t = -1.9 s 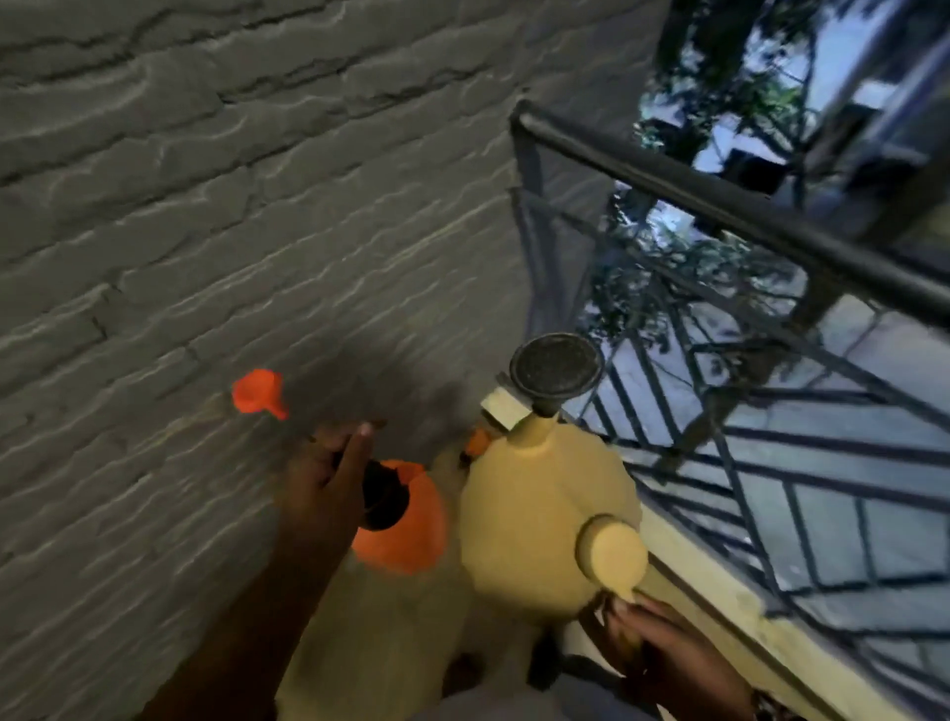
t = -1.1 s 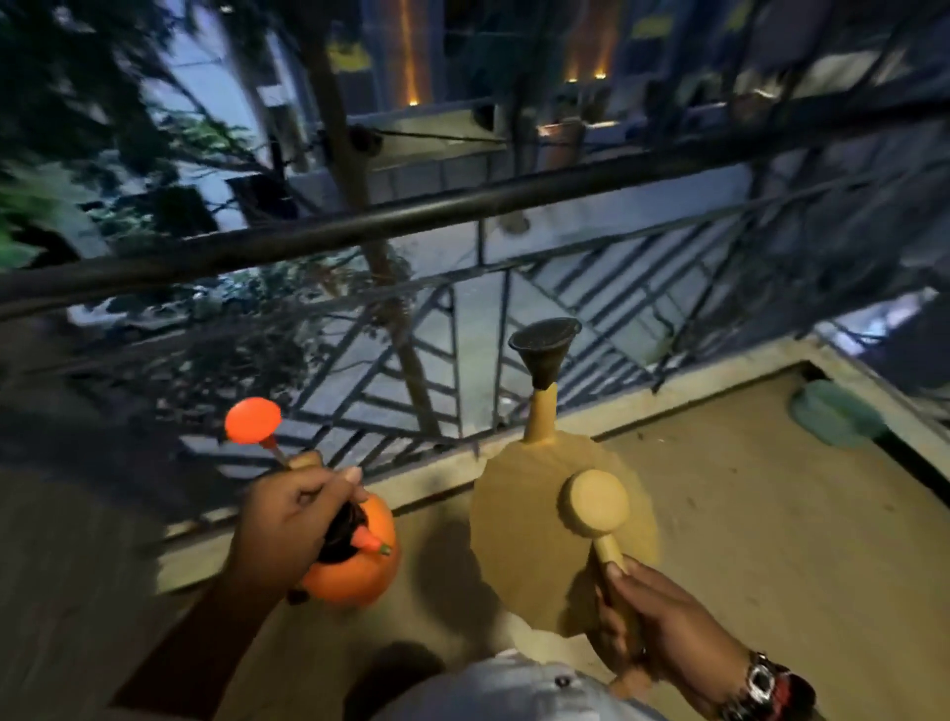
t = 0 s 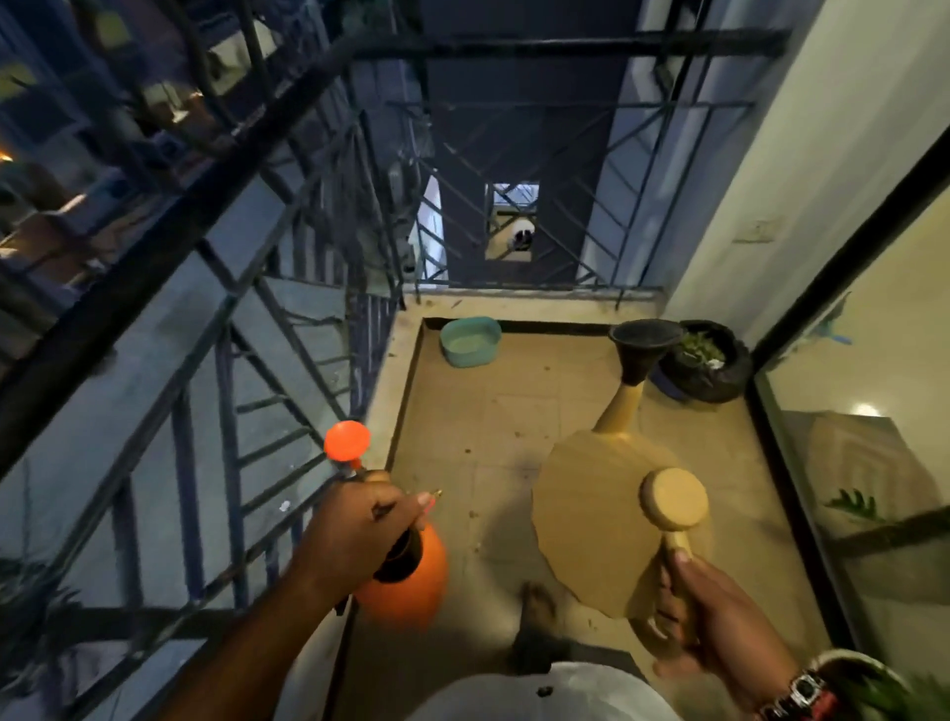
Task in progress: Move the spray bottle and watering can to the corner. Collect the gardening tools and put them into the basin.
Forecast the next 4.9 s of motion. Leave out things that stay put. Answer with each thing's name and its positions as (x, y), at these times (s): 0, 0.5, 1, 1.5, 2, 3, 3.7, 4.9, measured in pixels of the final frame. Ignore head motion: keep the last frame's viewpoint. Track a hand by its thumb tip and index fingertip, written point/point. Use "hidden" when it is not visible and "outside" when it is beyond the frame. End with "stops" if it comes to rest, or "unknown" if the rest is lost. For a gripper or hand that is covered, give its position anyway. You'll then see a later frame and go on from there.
orange spray bottle: (401, 565) (506, 341) (546, 254) (559, 262) (550, 295) (549, 299) (588, 213) hidden
yellow watering can: (620, 517) (634, 343) (618, 263) (602, 295) (583, 316) (581, 335) (616, 233) hidden
left hand: (422, 494)/(413, 528) (519, 299)/(505, 329) (556, 254)/(560, 234) (560, 268)/(560, 249) (553, 294)/(552, 286) (550, 306)/(553, 309) (572, 218)/(581, 211) (699, 312)/(710, 315)
right hand: (662, 552)/(663, 584) (662, 358)/(659, 386) (630, 275)/(626, 283) (606, 305)/(605, 311) (585, 325)/(584, 330) (588, 341)/(587, 352) (639, 237)/(642, 243) (642, 443)/(660, 452)

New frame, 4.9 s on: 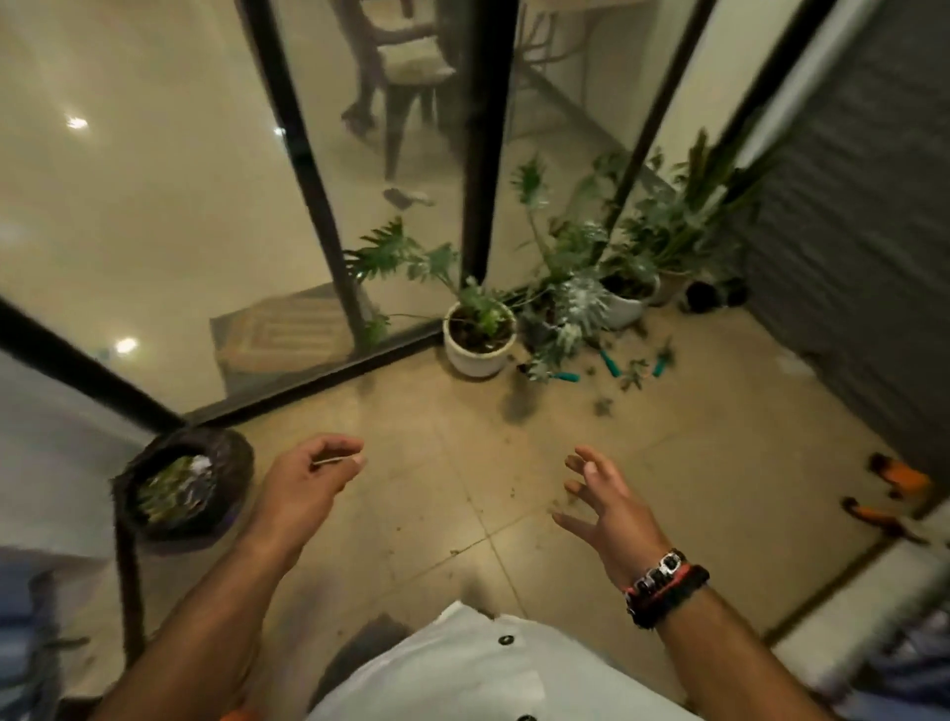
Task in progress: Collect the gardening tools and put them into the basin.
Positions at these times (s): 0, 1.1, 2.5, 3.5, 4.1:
teal-handled weeder: (661, 361) (661, 361) (661, 361) (683, 414) (682, 418)
left hand: (361, 459)/(365, 446) (748, 310)/(755, 306) (672, 373)/(666, 373) (687, 401)/(685, 401) (618, 427)/(608, 419)
right hand: (587, 464)/(574, 447) (927, 477)/(930, 463) (724, 405)/(725, 405) (689, 390)/(685, 394) (687, 396)/(684, 402)

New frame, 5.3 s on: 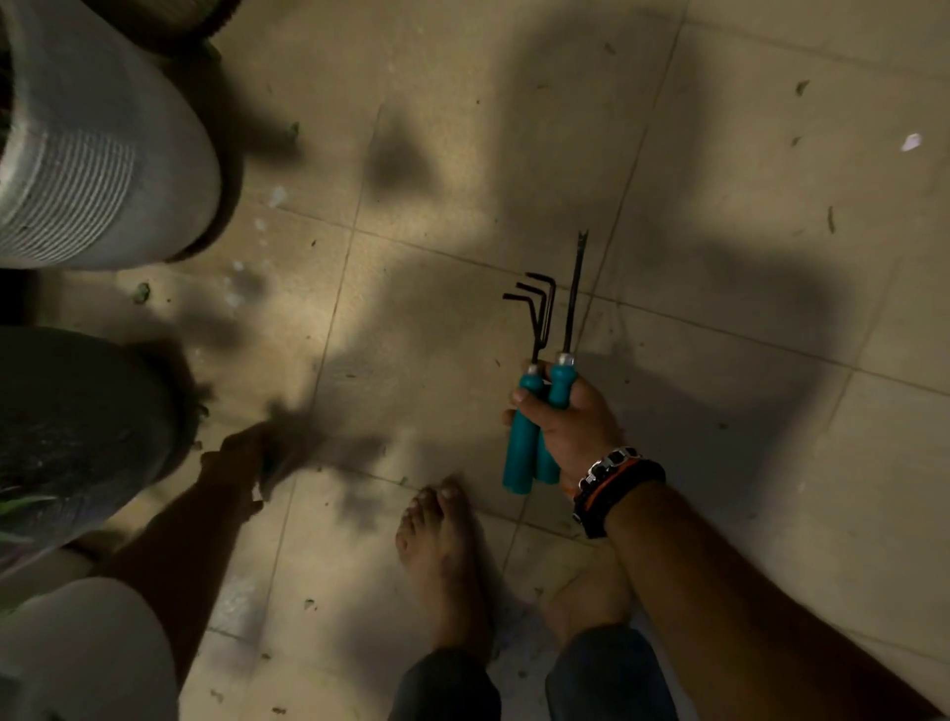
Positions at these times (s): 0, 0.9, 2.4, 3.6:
teal-handled weeder: (566, 363) (679, 339) hidden hidden
teal-handled hand rake: (533, 375) (624, 361) hidden hidden
teal-handled trowel: (267, 468) (481, 378) hidden hidden
left hand: (460, 520)/(436, 487) (490, 411)/(428, 362) unknown
right hand: (511, 392)/(521, 375) (571, 391)/(586, 370) unknown

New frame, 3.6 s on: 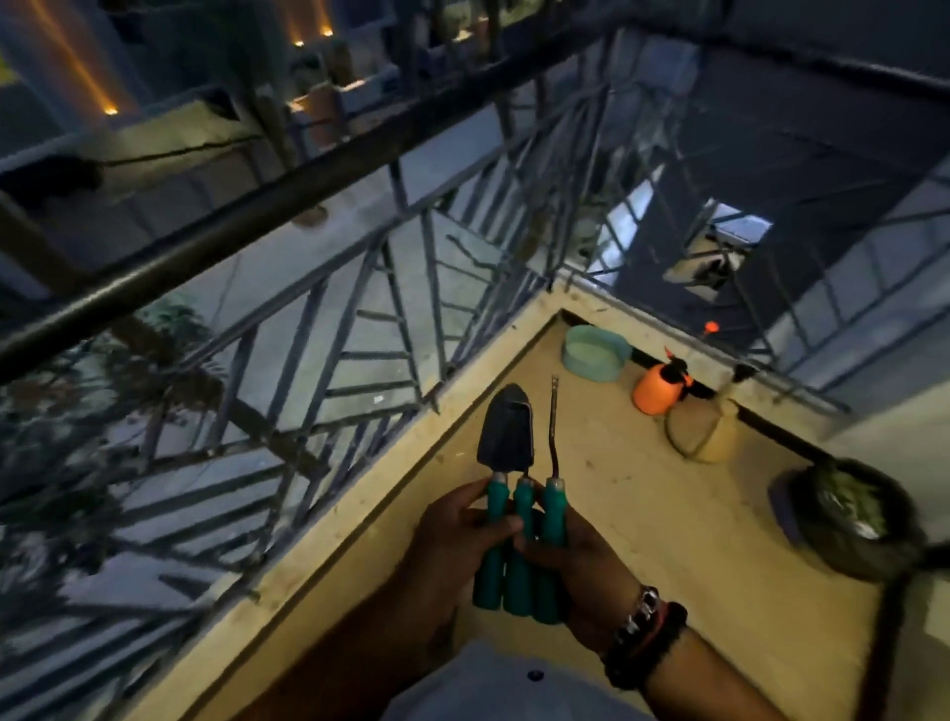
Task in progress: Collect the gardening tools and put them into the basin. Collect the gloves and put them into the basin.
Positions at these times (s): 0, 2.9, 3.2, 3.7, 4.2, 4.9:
teal-handled weeder: (555, 488) hidden (602, 341) (608, 332) stops
teal-handled hand rake: (524, 491) hidden (602, 349) (608, 342) stops
teal-handled trowel: (500, 479) hidden (606, 353) stops

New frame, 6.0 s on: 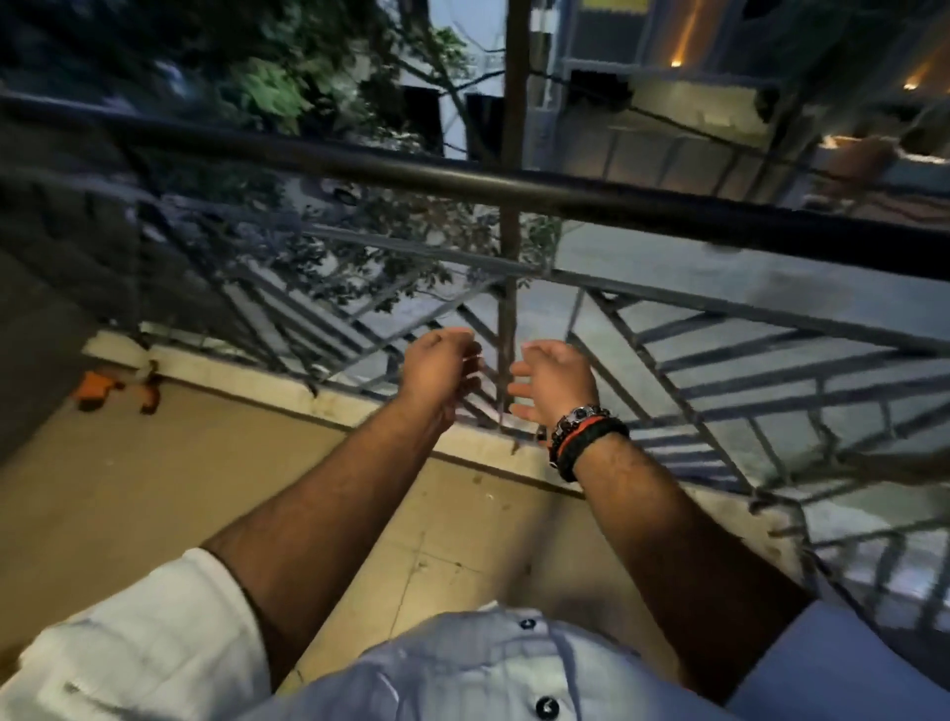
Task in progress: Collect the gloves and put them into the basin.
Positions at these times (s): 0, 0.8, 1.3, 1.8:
left hand: (471, 339)/(478, 338) (131, 363)/(129, 360) (5, 430)/(7, 426) outside
right hand: (525, 347)/(515, 348) (180, 327)/(170, 327) (43, 370)/(37, 372) outside

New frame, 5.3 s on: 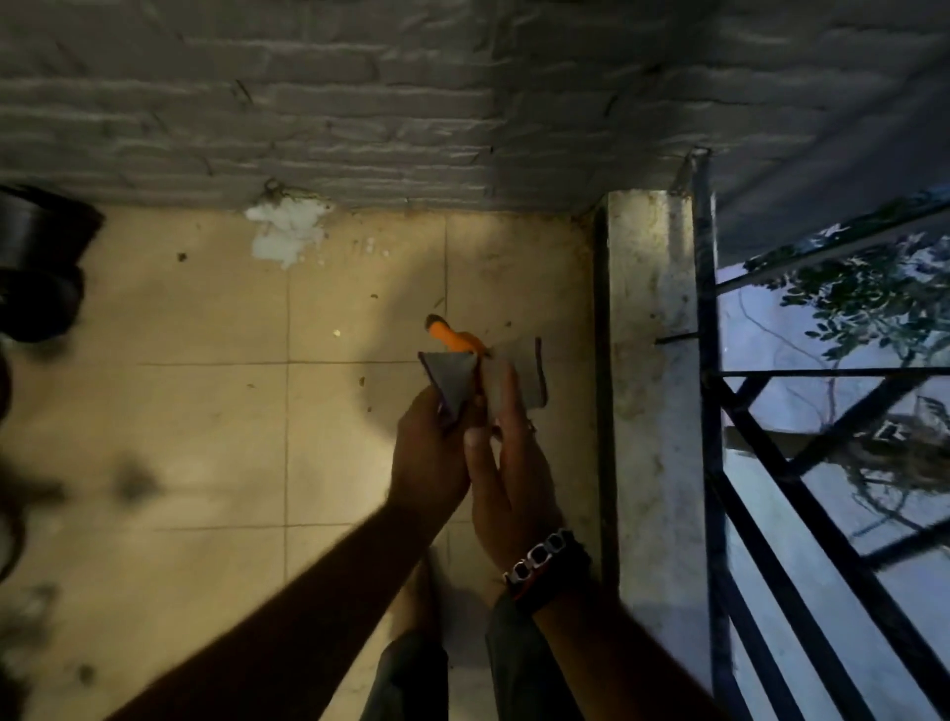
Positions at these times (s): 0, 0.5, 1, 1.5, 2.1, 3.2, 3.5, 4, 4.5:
orange and grey glove: (450, 364) (331, 415) hidden hidden hidden hidden hidden hidden hidden
orange and grey glove: (512, 372) (438, 494) hidden hidden hidden hidden hidden hidden hidden

